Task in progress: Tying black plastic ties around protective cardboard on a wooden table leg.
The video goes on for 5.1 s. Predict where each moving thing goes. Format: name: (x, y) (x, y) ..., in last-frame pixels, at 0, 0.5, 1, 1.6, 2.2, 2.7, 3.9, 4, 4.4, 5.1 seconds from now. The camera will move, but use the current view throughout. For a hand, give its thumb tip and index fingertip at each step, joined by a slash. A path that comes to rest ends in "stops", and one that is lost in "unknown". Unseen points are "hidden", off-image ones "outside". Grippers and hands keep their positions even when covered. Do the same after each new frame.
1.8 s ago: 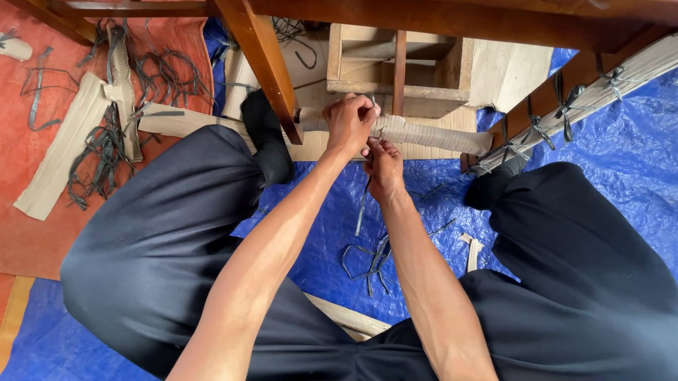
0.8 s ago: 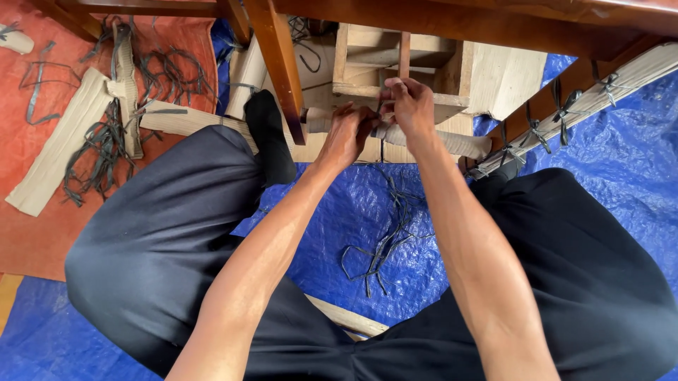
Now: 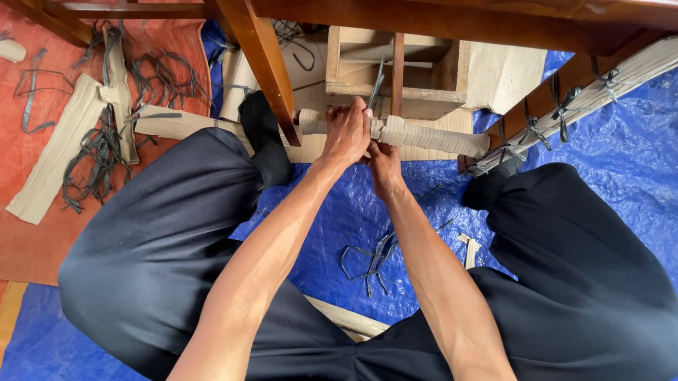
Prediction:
black plastic tie: (373, 106) (366, 126) (365, 130) (370, 128) (355, 121) (366, 137) (370, 124) (371, 123) (372, 129) (376, 108)
left hand: (368, 111)/(364, 116) (367, 131)/(365, 134) (361, 142)/(359, 142) (365, 157)/(364, 154) (339, 119)/(347, 115) (361, 135)/(362, 134) (348, 139)/(344, 144) (348, 142)/(345, 148) (357, 146)/(356, 147) (373, 107)/(362, 101)
right hand: (363, 137)/(362, 137) (364, 164)/(359, 169) (365, 163)/(358, 170) (365, 114)/(367, 111) (363, 127)/(365, 136) (371, 135)/(368, 133) (378, 115)/(378, 115) (381, 114)/(383, 114) (369, 112)/(375, 122) (376, 113)/(372, 120)

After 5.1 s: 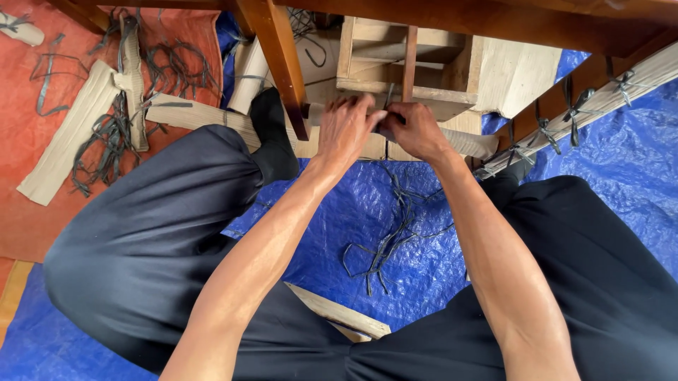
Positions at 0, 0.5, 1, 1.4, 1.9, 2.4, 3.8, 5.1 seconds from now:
black plastic tie: (382, 114) (373, 129) (376, 119) (374, 130) (376, 130) (379, 129) (367, 131) (367, 131)
left hand: (381, 113)/(370, 107) (355, 109)/(365, 105) (372, 134)/(375, 114) (374, 132)/(371, 114) (372, 123)/(380, 121) (377, 127)/(375, 124) (347, 231)/(344, 229) (350, 224)/(353, 222)
right hand: (383, 120)/(380, 126) (380, 121)/(386, 130) (378, 124)/(383, 127) (378, 132)/(379, 125) (380, 125)/(383, 124) (381, 125)/(385, 126) (393, 216)/(402, 213) (381, 216)/(381, 213)

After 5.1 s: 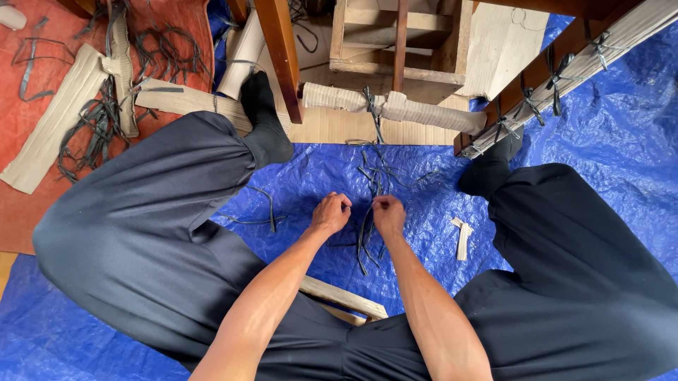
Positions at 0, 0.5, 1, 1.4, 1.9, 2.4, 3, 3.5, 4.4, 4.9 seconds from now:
black plastic tie: (368, 217) (367, 201) (355, 182) (365, 188) (349, 134) (350, 118) (347, 119) (346, 92) (355, 107) (346, 124)
left hand: (346, 210)/(349, 208) (358, 199)/(360, 197) (347, 163)/(352, 162) (311, 121)/(313, 118) (349, 118)/(352, 101) (361, 108)/(346, 99) (359, 95)/(355, 100) (346, 82)/(346, 93) (353, 93)/(348, 107) (347, 98)/(353, 101)
right hand: (376, 203)/(376, 200) (368, 197)/(369, 195) (364, 187)/(358, 188) (385, 187)/(382, 191) (354, 133)/(349, 134) (351, 117)/(358, 133) (343, 140)/(328, 147) (361, 54)/(349, 68) (346, 131)/(352, 122) (343, 145)/(332, 157)

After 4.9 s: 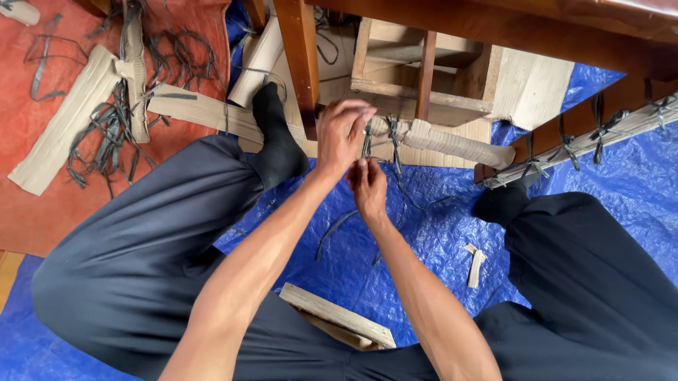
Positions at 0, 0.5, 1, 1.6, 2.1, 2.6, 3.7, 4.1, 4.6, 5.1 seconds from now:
black plastic tie: (368, 138) (368, 126) (367, 120) (368, 122) (371, 127) (367, 122) (365, 119) (366, 105) (372, 110) (367, 119)
left hand: (371, 112)/(377, 114) (363, 126)/(359, 128) (370, 108)/(365, 111) (364, 141)/(362, 142) (366, 152)/(365, 155) (357, 134)/(358, 137) (360, 122)/(365, 116) (370, 119)/(363, 96) (366, 122)/(370, 116) (363, 117)/(368, 115)
right hand: (362, 157)/(350, 168) (346, 190)/(338, 186) (374, 109)/(365, 102) (377, 93)/(382, 100) (373, 86)/(380, 97) (372, 113)/(371, 108) (374, 119)/(372, 118) (373, 111)/(370, 114) (374, 108)/(374, 117) (374, 120)/(374, 118)

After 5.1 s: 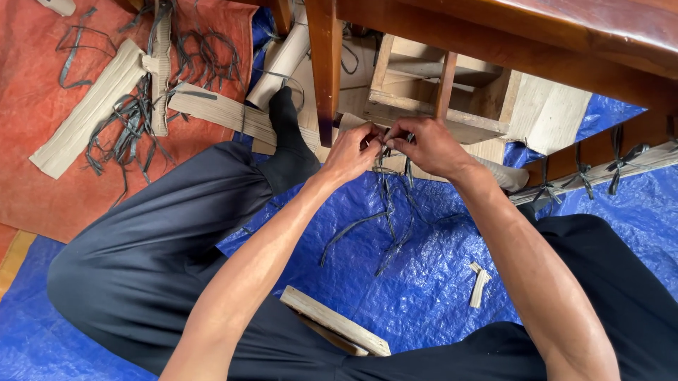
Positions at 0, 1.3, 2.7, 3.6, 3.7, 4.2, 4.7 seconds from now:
left hand: (379, 140)/(383, 139) (368, 151)/(369, 154) (382, 145)/(381, 145) (381, 139)/(377, 121) (381, 138)/(379, 120) (382, 136)/(385, 131) (383, 134)/(383, 129)
right hand: (390, 145)/(390, 143) (396, 131)/(403, 129) (386, 131)/(386, 137) (389, 142)/(386, 131) (389, 140)/(387, 128) (391, 138)/(394, 135) (396, 151)/(399, 148)

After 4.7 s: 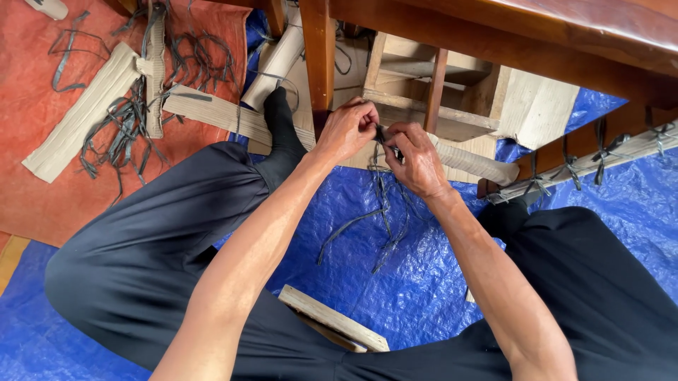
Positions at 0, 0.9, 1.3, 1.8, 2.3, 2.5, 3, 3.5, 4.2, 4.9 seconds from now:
black plastic tie: (381, 135) (378, 152) (378, 152) (378, 152) (378, 152) (378, 152) (378, 152) (378, 152) (378, 152) hidden
black plastic tie: hidden (377, 208) (377, 208) (377, 208) (377, 208) (383, 190) (369, 184) (349, 210) (348, 195) (336, 118)
left hand: (373, 130)/(372, 125) (332, 250)/(332, 240) (351, 272)/(352, 254) (364, 274)/(365, 259) (367, 257)/(368, 246) (366, 255)/(372, 237) (317, 214)/(320, 201) (353, 210)/(363, 214) (354, 219)/(358, 232) (338, 159)/(332, 142)
right hand: (385, 146)/(388, 143) (367, 252)/(369, 239) (355, 259)/(349, 253) (368, 263)/(366, 253) (391, 200)/(399, 185) (388, 173)/(395, 165) (361, 205)/(364, 189) (362, 235)/(364, 234) (351, 200)/(345, 202) (359, 118)/(358, 121)

